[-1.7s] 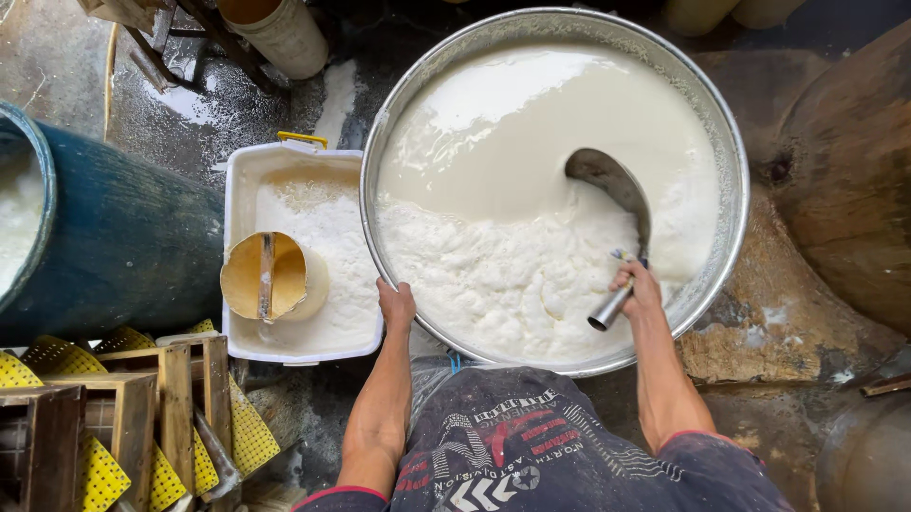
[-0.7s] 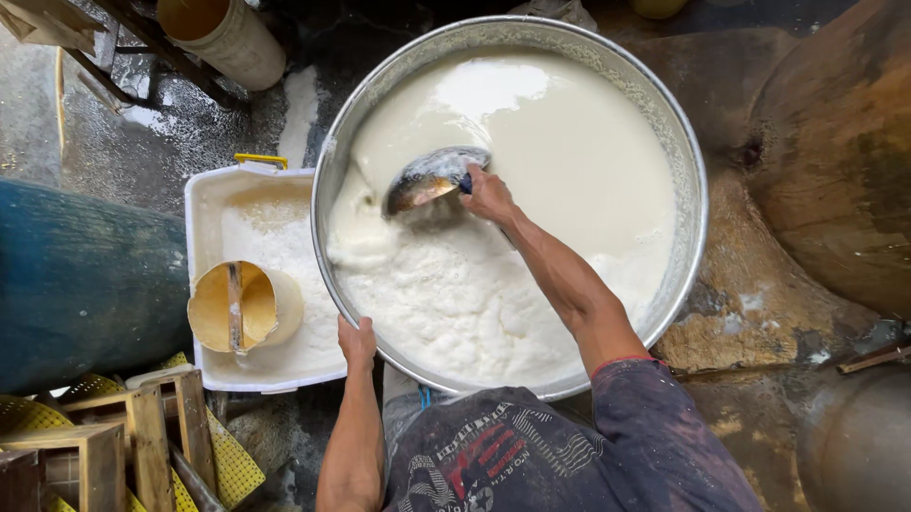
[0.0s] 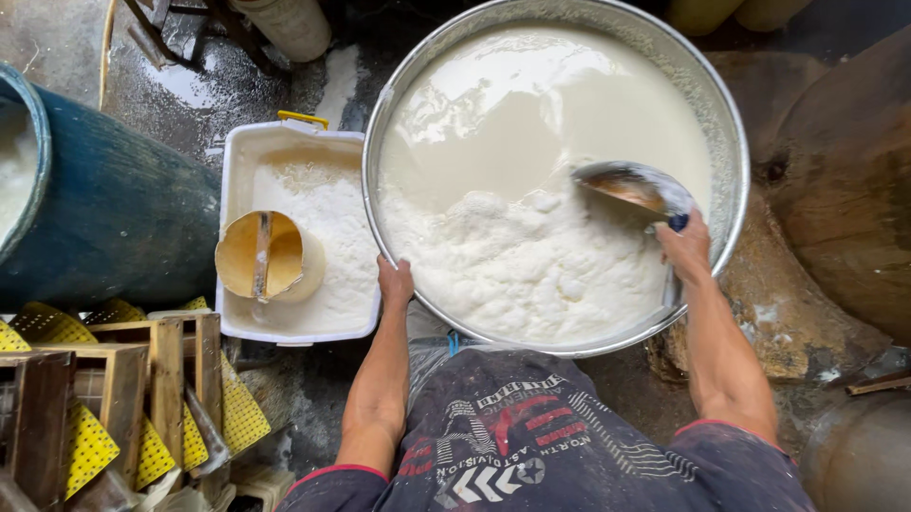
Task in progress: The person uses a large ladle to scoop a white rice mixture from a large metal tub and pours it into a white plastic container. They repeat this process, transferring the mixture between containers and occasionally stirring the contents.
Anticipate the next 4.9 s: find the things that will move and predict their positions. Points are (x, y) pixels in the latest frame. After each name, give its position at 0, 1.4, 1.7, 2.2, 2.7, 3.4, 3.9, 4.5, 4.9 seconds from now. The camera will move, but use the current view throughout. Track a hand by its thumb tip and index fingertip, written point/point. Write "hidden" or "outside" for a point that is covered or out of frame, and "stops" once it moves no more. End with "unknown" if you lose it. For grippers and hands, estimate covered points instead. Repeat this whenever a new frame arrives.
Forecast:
metal ladle with tube handle: (643, 198) (468, 118) (497, 154) (607, 221) (631, 231) (511, 107) (490, 176) (642, 233) (638, 239)
left hand: (403, 258)/(388, 252) (398, 272)/(380, 266) (406, 268)/(389, 263) (420, 258)/(398, 247) (422, 260)/(401, 249) (418, 268)/(402, 259) (411, 275)/(395, 269) (420, 270)/(401, 260) (418, 269)/(399, 259)
right hand: (659, 229)/(676, 210) (488, 143)/(504, 117) (515, 179)/(525, 144) (621, 255)/(644, 228) (621, 292)/(630, 284) (524, 162)/(529, 153) (517, 198)/(525, 161) (655, 278)/(683, 249) (628, 299)/(643, 286)

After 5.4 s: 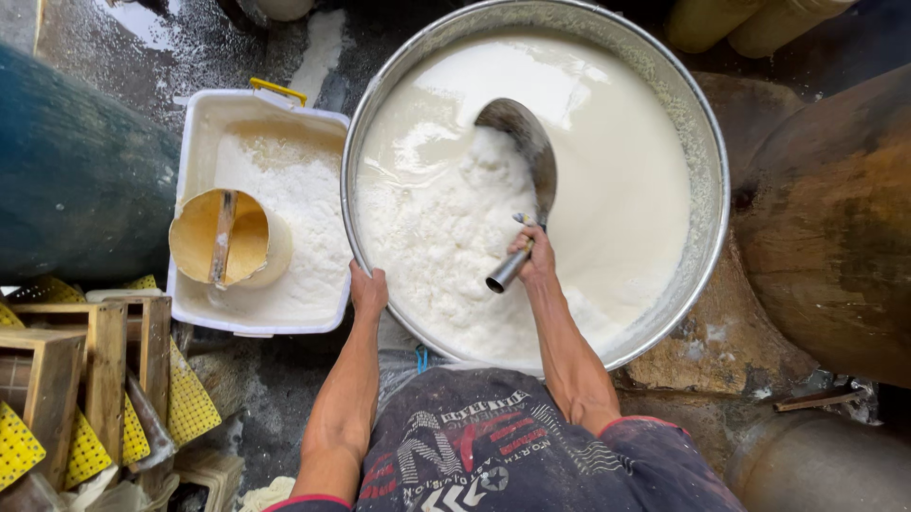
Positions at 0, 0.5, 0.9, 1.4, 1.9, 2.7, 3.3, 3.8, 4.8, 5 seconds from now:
metal ladle with tube handle: (531, 164) (444, 137) (516, 193) (623, 255) (581, 294) (471, 182) (533, 244) (653, 291) (563, 241) (506, 205)
left hand: (377, 268)/(360, 255) (372, 276)/(355, 266) (380, 278)/(360, 268) (381, 288)/(358, 275) (376, 297)/(350, 285) (403, 320)/(375, 304) (391, 327)/(370, 322) (417, 327)/(397, 325) (471, 342)/(445, 335) (449, 330)/(425, 323)
right hand: (525, 223)/(529, 225) (477, 173)/(489, 139) (544, 224)/(555, 184) (627, 292)/(649, 270) (565, 337)/(588, 325) (489, 230)/(504, 201) (568, 269)/(569, 225) (657, 331)/(679, 306) (554, 288)/(572, 275) (515, 256)/(528, 234)

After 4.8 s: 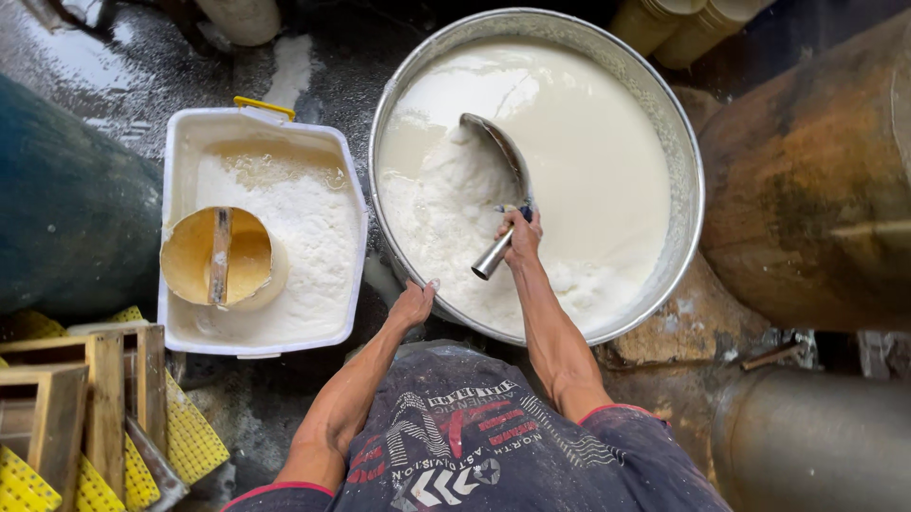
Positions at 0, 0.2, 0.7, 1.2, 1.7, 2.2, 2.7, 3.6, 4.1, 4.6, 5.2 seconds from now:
metal ladle with tube handle: (510, 168) (452, 134) (395, 190) (485, 194) (557, 245) (526, 228) (463, 203) (567, 302) (648, 303) (634, 191) (388, 37)
left hand: (435, 279)/(409, 283) (412, 269)/(388, 270) (322, 271)/(308, 279) (293, 285)/(280, 292) (358, 298)/(342, 304) (395, 325)/(385, 321) (375, 322)/(370, 323) (365, 321)/(363, 326) (353, 323)/(348, 327) (346, 344)/(338, 350) (294, 371)/(289, 377)
right hand: (507, 213)/(522, 201) (466, 182)/(476, 163) (437, 208)/(428, 169) (513, 226)/(521, 188) (552, 285)/(588, 265) (517, 267)/(553, 260) (479, 240)/(496, 215) (603, 324)/(609, 284) (694, 330)/(698, 292) (677, 247)/(691, 205) (414, 77)/(421, 55)

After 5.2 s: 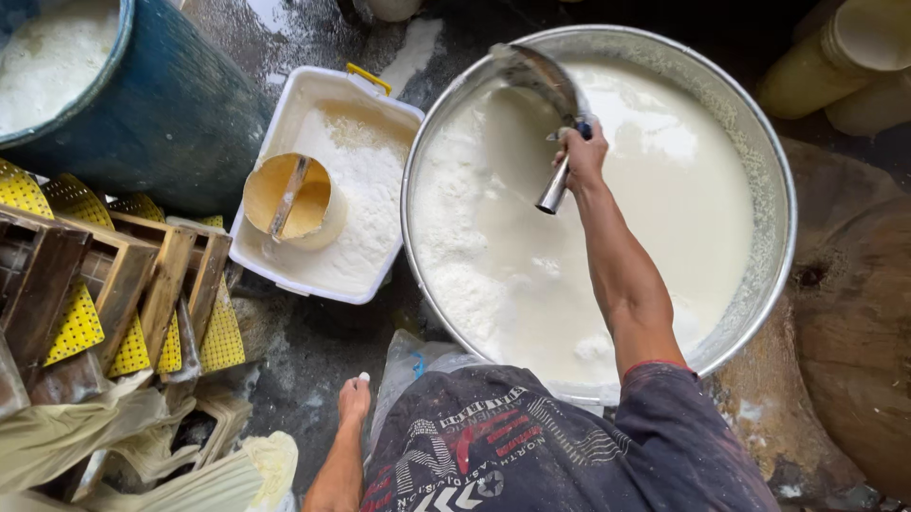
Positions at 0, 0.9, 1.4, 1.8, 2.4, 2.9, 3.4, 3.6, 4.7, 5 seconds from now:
metal ladle with tube handle: (554, 94) (662, 286) (688, 345) (651, 323) (586, 215) (561, 278) (618, 357) (634, 362) outside outside
left hand: (367, 366)/(360, 369) (412, 341)/(402, 334) (403, 334)/(396, 327) (401, 327)/(392, 323) (392, 336)/(384, 335) (395, 331)/(388, 331) (396, 330)/(391, 326) (395, 332)/(389, 330) (386, 435)/(417, 436) outside
right hand: (567, 135)/(580, 115) (670, 326)/(699, 302) (674, 383)/(721, 385) (627, 359)/(670, 371) (578, 262)/(611, 250) (585, 320)/(612, 289) (653, 401)/(675, 364) (683, 397)/(695, 359) outside outside

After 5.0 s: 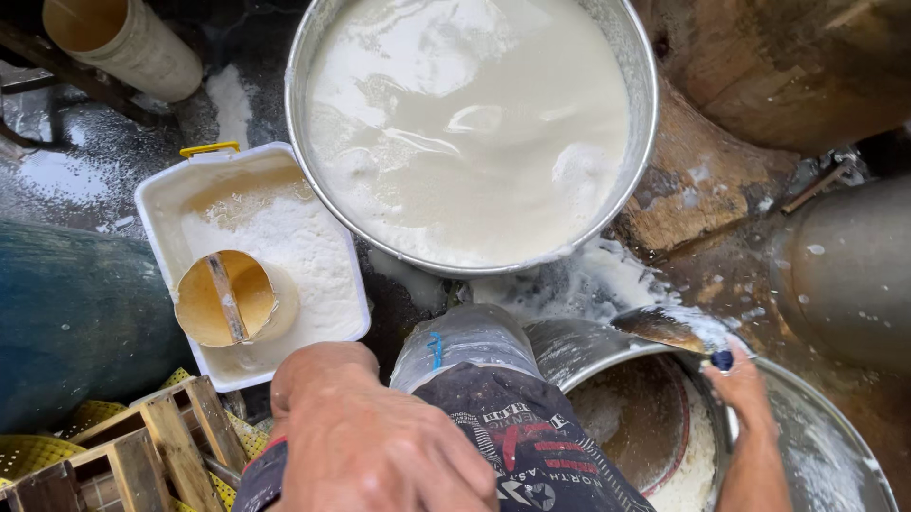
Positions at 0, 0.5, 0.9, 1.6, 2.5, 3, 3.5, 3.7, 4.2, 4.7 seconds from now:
metal ladle with tube handle: (680, 333) (655, 358) (681, 352) stops
left hand: outside/(354, 493) outside/(457, 464) (532, 509)/(489, 460) (483, 237)/(477, 218) (460, 242)/(446, 229) stops
right hand: (701, 362)/(725, 330) (687, 370)/(702, 339) (564, 250)/(571, 234) (519, 243)/(528, 251) stops

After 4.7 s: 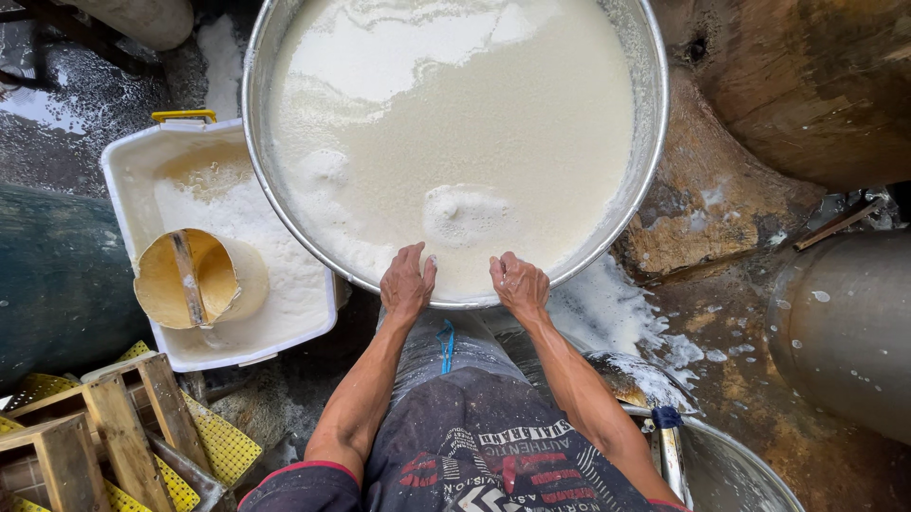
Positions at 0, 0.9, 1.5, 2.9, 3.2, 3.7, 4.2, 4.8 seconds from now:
left hand: (433, 260)/(421, 244) (431, 260)/(421, 244) (431, 259)/(422, 242) (430, 257)/(420, 242) (433, 258)/(423, 242) (434, 259)/(425, 242) (398, 285)/(391, 267) (277, 400)/(274, 385)
right hand: (494, 261)/(504, 271) (493, 261)/(503, 271) (493, 260)/(504, 268) (492, 258)/(504, 266) (496, 258)/(506, 266) (495, 264)/(507, 273) (492, 262)/(497, 253) (395, 418)/(408, 393)

